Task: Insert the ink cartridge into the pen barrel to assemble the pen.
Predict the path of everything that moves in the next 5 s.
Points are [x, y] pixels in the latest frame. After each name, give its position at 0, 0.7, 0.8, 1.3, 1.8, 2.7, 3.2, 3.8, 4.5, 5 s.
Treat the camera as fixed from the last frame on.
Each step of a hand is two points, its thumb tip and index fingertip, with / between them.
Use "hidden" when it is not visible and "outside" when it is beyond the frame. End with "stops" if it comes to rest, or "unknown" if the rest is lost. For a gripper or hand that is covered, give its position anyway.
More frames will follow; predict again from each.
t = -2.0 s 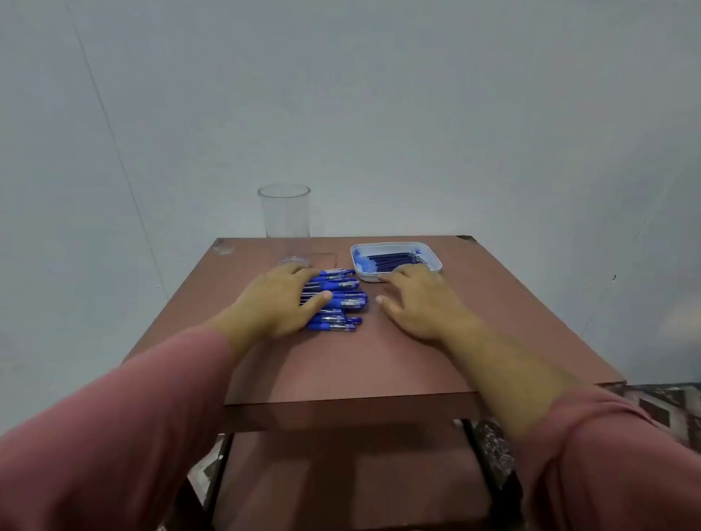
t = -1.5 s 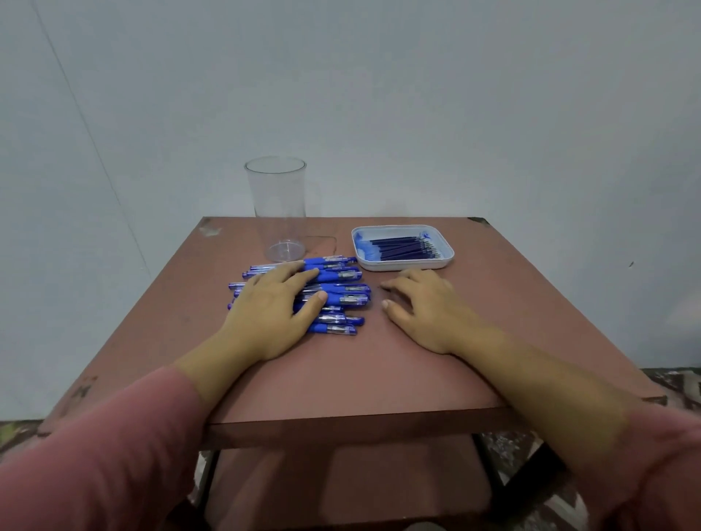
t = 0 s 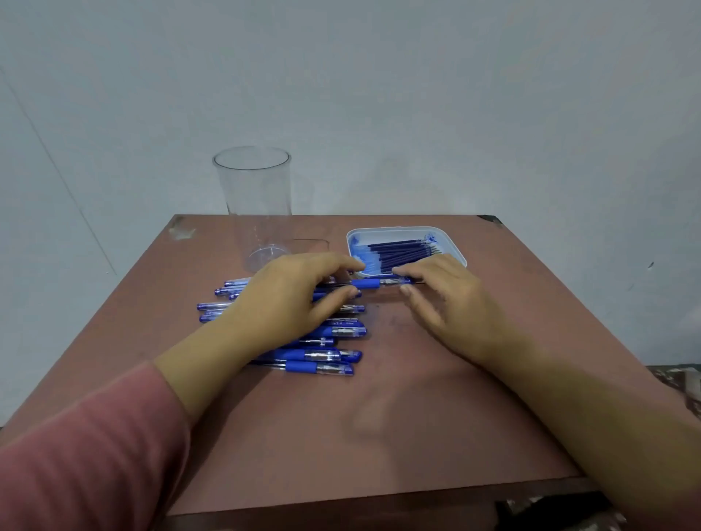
blue gel pen: [350, 285] [335, 295] [336, 294] [327, 295] [321, 288] stops
clear and blue pen cap: [396, 280] [382, 291] [384, 291] [395, 293] [400, 314] [393, 313] stops
left hand: [352, 290]/[361, 265] [353, 298]/[364, 284] [351, 295]/[365, 282] [348, 295]/[375, 287] [334, 297]/[351, 276] [339, 295]/[350, 276] [336, 294]/[349, 273] [339, 295]/[351, 276] [342, 297]/[355, 277] [338, 296]/[347, 281]
right hand: [405, 282]/[399, 266] [383, 289]/[385, 277] [386, 288]/[386, 278] [405, 287]/[401, 278] [410, 319]/[405, 310] [367, 290]/[367, 276] [369, 286]/[371, 282] [366, 288]/[363, 282] [365, 298]/[363, 278] [375, 291]/[370, 282]

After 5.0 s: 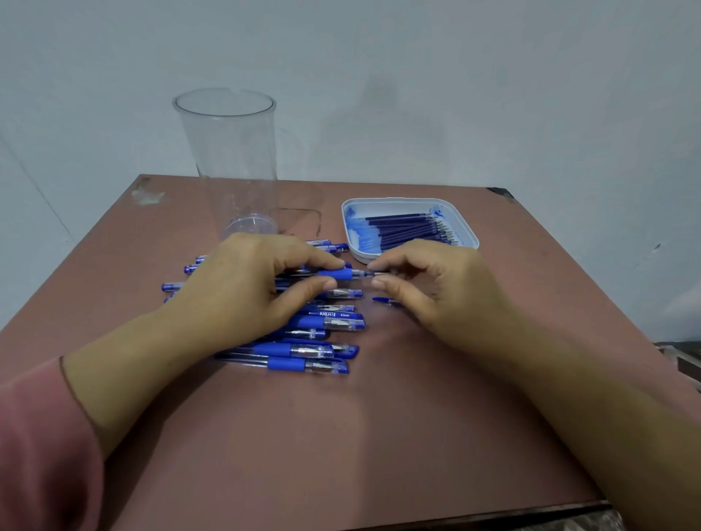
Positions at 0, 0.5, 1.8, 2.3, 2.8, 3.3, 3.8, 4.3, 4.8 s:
blue gel pen: [311, 273] [289, 262] [306, 292] [280, 273] [276, 269] [278, 263] stops
metal pen tip cone: [378, 274] [387, 286] [376, 310] stops
blue ink cartridge: hidden [350, 267] [391, 302] [418, 275] [409, 286] [402, 288] stops
blue ink cartridge: hidden hidden hidden hidden hidden hidden hidden [409, 222] [390, 261]
left hand: [333, 282]/[344, 263] [320, 270]/[324, 254] [331, 301]/[343, 280] [309, 280]/[319, 262] [305, 277]/[312, 258] [305, 275]/[313, 255] [303, 270]/[311, 249] stops
right hand: [377, 275]/[371, 264] [395, 286]/[384, 279] [378, 293]/[369, 269] [417, 272]/[408, 259] [408, 280]/[395, 269] [425, 226]/[413, 217] [399, 235]/[396, 232] [406, 222]/[396, 215] [394, 271]/[387, 255]

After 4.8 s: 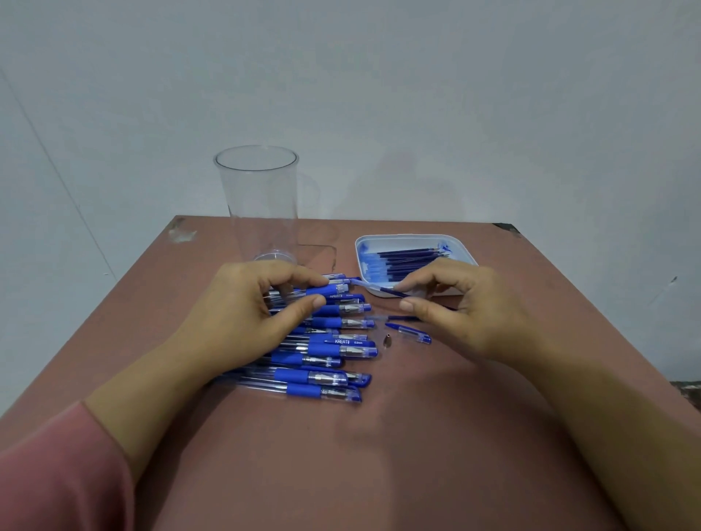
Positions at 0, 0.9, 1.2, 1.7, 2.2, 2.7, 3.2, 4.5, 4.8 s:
blue gel pen: [298, 292] [300, 301] [303, 301] [303, 301] [300, 299] [301, 301] [308, 303] stops
metal pen tip cone: [387, 340] [387, 340] [387, 340] [387, 340] [387, 340] [395, 295] [373, 305] stops
blue ink cartridge: [400, 293] [389, 299] [402, 296] [372, 298] [358, 296] [360, 298] hidden hidden hidden
left hand: [322, 300]/[330, 279] [327, 307]/[335, 291] [331, 306]/[336, 289] [330, 309]/[337, 289] [327, 304]/[335, 284] [329, 307]/[339, 290] [332, 311]/[340, 293] [339, 315]/[347, 297] [339, 309]/[349, 289]
right hand: [403, 303]/[396, 288] [393, 297]/[383, 290] [395, 300]/[395, 283] [395, 298]/[387, 289] [388, 318]/[383, 294] [397, 302]/[394, 294] [375, 309]/[370, 298] [368, 306]/[365, 297] [370, 299]/[370, 296]

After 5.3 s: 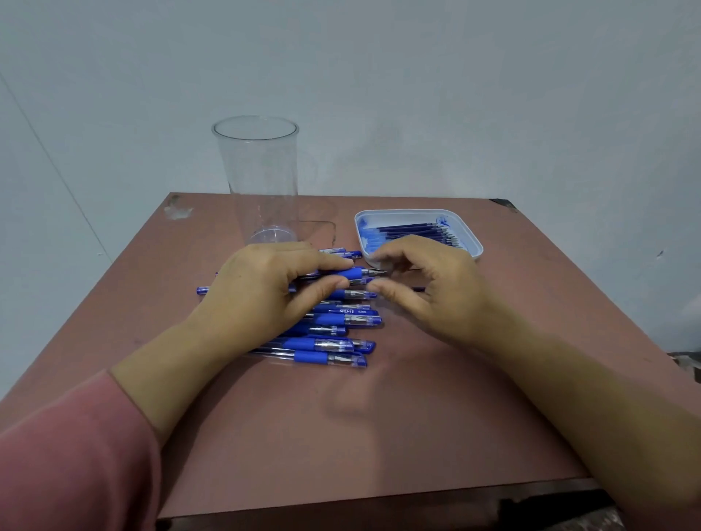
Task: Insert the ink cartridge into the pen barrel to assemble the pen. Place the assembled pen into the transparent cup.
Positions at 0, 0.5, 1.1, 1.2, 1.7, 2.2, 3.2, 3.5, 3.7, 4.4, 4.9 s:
blue gel pen: [320, 275] [305, 269] [310, 278] [311, 278] [322, 280] [363, 229] [267, 192] stops
clear and blue pen cap: [407, 300] [407, 300] [403, 270] [398, 271] [374, 277] [416, 209] [284, 149] stops
metal pen tip cone: [376, 272] [359, 261] [366, 275] [370, 275] hidden hidden hidden hidden hidden hidden hidden
blue gel pen: hidden hidden hidden hidden hidden hidden hidden hidden [304, 282] [323, 277] [321, 272]
clear and blue pen cap: hidden hidden hidden hidden hidden hidden hidden hidden [354, 281] [373, 266] [367, 267]
left hand: [343, 277]/[349, 259] [329, 268]/[335, 251] [332, 280]/[337, 263] [334, 281]/[339, 262] [338, 283]/[342, 267] [303, 318]/[277, 248] [301, 314]/[286, 254] [301, 315]/[290, 258] [302, 315]/[291, 258] [353, 281]/[355, 256] [350, 273]/[357, 263]
right hand: [373, 277]/[372, 261] [404, 288]/[404, 264] [402, 277]/[404, 270] [396, 279]/[393, 268] [371, 280]/[367, 265] [408, 216]/[406, 203] [327, 171]/[329, 152] [363, 272]/[357, 258] [360, 285]/[356, 275] [379, 267]/[376, 262] [372, 262]/[371, 257]

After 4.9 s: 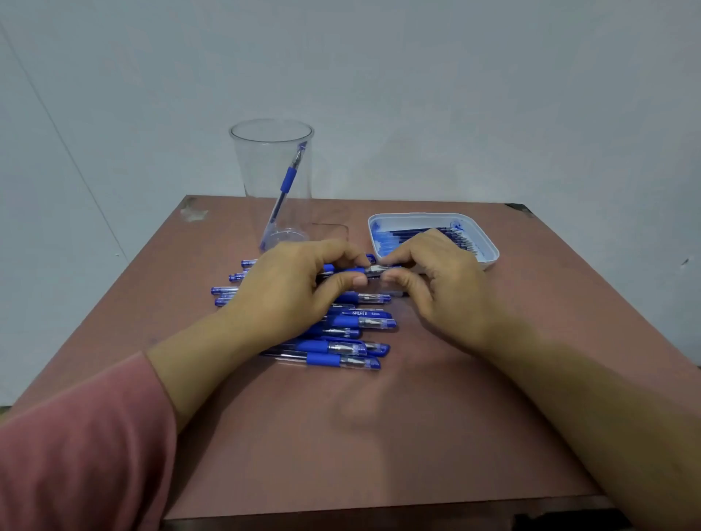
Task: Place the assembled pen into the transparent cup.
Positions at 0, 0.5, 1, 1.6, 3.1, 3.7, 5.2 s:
blue gel pen: [334, 274] [331, 280] [321, 276] [320, 279] [325, 280] [326, 281] [320, 277]
clear and blue pen cap: [381, 270] [380, 277] [392, 272] [405, 314] stops
metal pen tip cone: hidden hidden hidden [376, 279] [383, 280] [383, 279] [397, 304]
left hand: [364, 275]/[371, 266] [362, 276]/[377, 272] [346, 278]/[357, 264] [341, 282]/[357, 255] [348, 284]/[360, 264] [351, 284]/[363, 267] [340, 282]/[351, 260]
right hand: [386, 265]/[385, 260] [392, 267]/[392, 266] [404, 266]/[405, 265] [419, 307]/[412, 298] [375, 284]/[372, 267] [380, 283]/[376, 268] [403, 283]/[387, 275]

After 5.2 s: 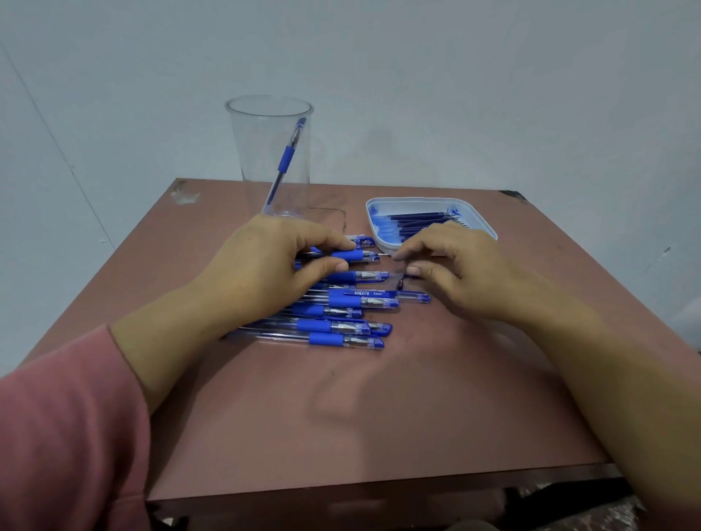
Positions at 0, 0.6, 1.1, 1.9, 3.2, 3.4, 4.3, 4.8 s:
blue gel pen: [322, 256] [326, 259] [316, 254] [310, 245] [310, 235] [310, 239] [318, 250] [317, 246]
blue ink cartridge: [382, 255] [387, 258] [390, 255] [425, 261] [405, 257] stops
blue ink cartridge: hidden hidden hidden hidden [430, 238] [417, 245] [415, 250] [385, 246]
left hand: [342, 262]/[353, 240] [349, 265]/[360, 245] [337, 254]/[348, 242] [325, 245]/[336, 235] [327, 238]/[338, 224] [329, 240]/[340, 229] [340, 252]/[351, 234] [335, 248]/[346, 230]
right hand: [405, 264]/[389, 256] [393, 261]/[376, 240] [402, 256]/[382, 240] [439, 245]/[424, 235] [422, 249]/[410, 234] [414, 255]/[405, 238] [407, 253]/[404, 238] [415, 251]/[409, 244]

